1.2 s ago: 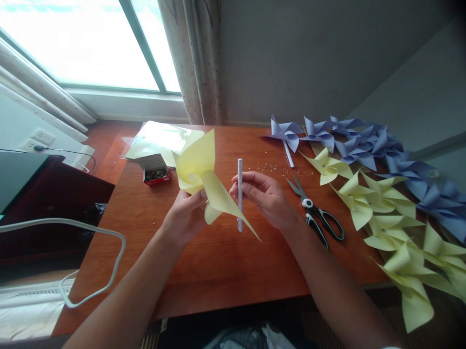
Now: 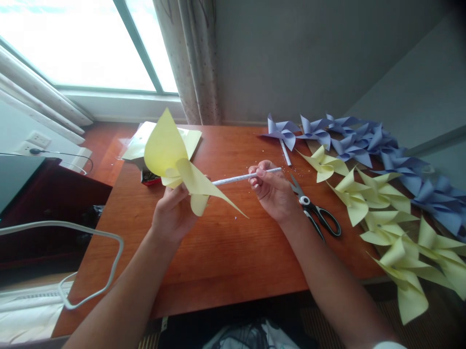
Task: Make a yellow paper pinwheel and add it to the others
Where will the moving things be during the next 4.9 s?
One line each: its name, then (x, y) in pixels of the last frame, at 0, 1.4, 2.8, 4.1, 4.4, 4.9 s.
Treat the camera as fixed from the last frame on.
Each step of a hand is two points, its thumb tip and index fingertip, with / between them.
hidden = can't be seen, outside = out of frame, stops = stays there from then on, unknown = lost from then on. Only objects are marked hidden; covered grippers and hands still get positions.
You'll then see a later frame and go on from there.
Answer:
yellow paper pinwheel: (182, 173) (193, 187) (210, 214) (225, 218) stops
rolled lavender paper stick: (246, 177) (232, 188) (228, 186) (229, 195) stops
left hand: (189, 182)/(190, 176) (195, 194)/(192, 193) (208, 207)/(210, 205) (220, 219)/(225, 207) stops
right hand: (257, 172)/(263, 171) (231, 190)/(227, 188) (235, 191)/(228, 190) (235, 200)/(229, 195) (236, 208)/(228, 195) (236, 205)/(228, 196)

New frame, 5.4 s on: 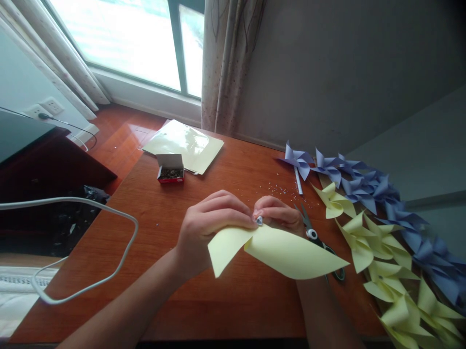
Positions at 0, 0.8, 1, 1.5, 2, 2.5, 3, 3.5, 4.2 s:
yellow paper pinwheel: (262, 244) (263, 242) (263, 243) (263, 242) (264, 243) (264, 243) (269, 252) stops
rolled lavender paper stick: (259, 221) (258, 221) (260, 221) (259, 222) (259, 223) (260, 223) (264, 230) stops
left hand: (264, 248)/(261, 232) (264, 233)/(260, 232) (264, 237)/(259, 235) (264, 234)/(260, 232) (264, 237)/(260, 234) (266, 239)/(262, 233) (274, 253)/(266, 242) (274, 256)/(267, 243) (271, 252)/(267, 243)
right hand: (264, 226)/(258, 218) (267, 232)/(257, 220) (263, 229)/(257, 219) (263, 229)/(258, 220) (265, 230)/(258, 220) (264, 225)/(257, 221) (265, 234)/(262, 228) stops

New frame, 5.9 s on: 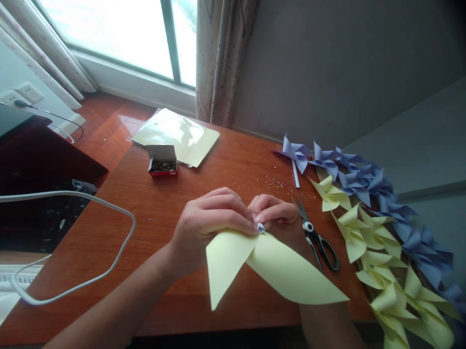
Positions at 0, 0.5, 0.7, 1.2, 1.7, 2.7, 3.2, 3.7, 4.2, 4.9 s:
yellow paper pinwheel: (261, 253) (264, 242) stops
left hand: (266, 247)/(261, 239) (267, 239)/(260, 232) (268, 241)/(262, 232) (267, 230)/(259, 228) (268, 235)/(260, 229) (267, 236)/(265, 233) (268, 239)/(264, 232) (271, 247)/(263, 234) (269, 246)/(263, 233) (270, 241)/(263, 231)

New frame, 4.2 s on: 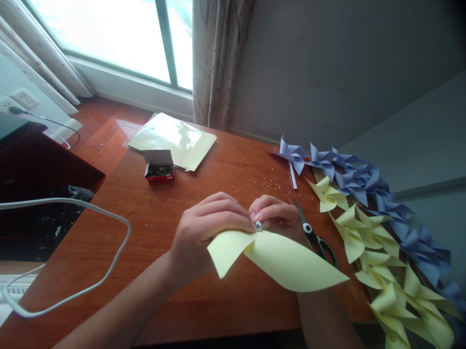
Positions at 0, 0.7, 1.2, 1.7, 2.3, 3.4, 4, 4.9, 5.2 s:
yellow paper pinwheel: (261, 248) (260, 247) (259, 247) (259, 247) (259, 241) (258, 242) (257, 238) (255, 234) (257, 238)
rolled lavender paper stick: (258, 226) (257, 225) (256, 225) (257, 225) (255, 221) stops
left hand: (264, 251)/(259, 237) (266, 246)/(259, 236) (261, 249)/(255, 237) (263, 250)/(257, 237) (258, 236)/(255, 233) (258, 238)/(256, 230) (254, 231)/(252, 231) (256, 229)/(250, 227) (255, 233)/(254, 231)
right hand: (258, 229)/(256, 223) (257, 229)/(257, 222) (256, 230)/(258, 224) (257, 231)/(257, 225) (261, 232)/(257, 223) (259, 226)/(256, 218) (262, 233)/(257, 222) (267, 239)/(258, 215) (269, 238)/(256, 221)

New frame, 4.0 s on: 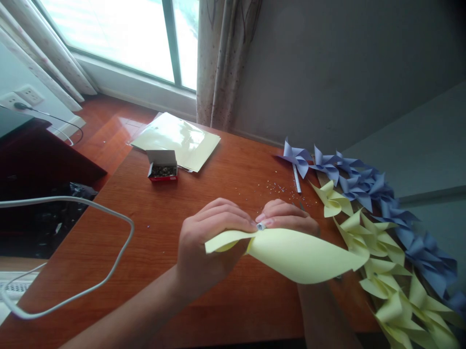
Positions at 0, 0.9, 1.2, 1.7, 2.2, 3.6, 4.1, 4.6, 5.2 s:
rolled lavender paper stick: (261, 226) (258, 224) (262, 225) (261, 226) (264, 226) (264, 226) (267, 212) (261, 210) (261, 214)
left hand: (262, 238)/(260, 238) (264, 236)/(258, 233) (263, 240)/(261, 238) (267, 238)/(260, 236) (265, 242)/(264, 239) (264, 235)/(261, 236) (266, 235)/(267, 238) (263, 234)/(265, 234) (259, 226)/(261, 229)
right hand: (269, 239)/(265, 228) (274, 246)/(265, 221) (277, 245)/(264, 227) (277, 249)/(265, 225) (274, 244)/(263, 220) (267, 237)/(266, 227) (270, 219)/(267, 213) (264, 216)/(259, 208) (264, 216)/(260, 215)

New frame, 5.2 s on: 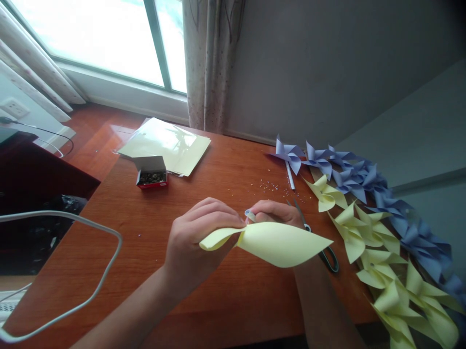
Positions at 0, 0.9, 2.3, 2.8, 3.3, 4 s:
yellow paper pinwheel: (253, 239) (261, 255) stops
rolled lavender paper stick: (250, 215) (257, 220) (258, 221) (256, 225) stops
left hand: (246, 229)/(249, 231) (260, 249)/(257, 247) (254, 239)/(257, 244) (255, 239)/(256, 243) (256, 240)/(256, 243) (258, 243)/(258, 244)
right hand: (253, 217)/(249, 217) (258, 226)/(255, 220) (259, 220)/(254, 226) (256, 229)/(253, 227) stops

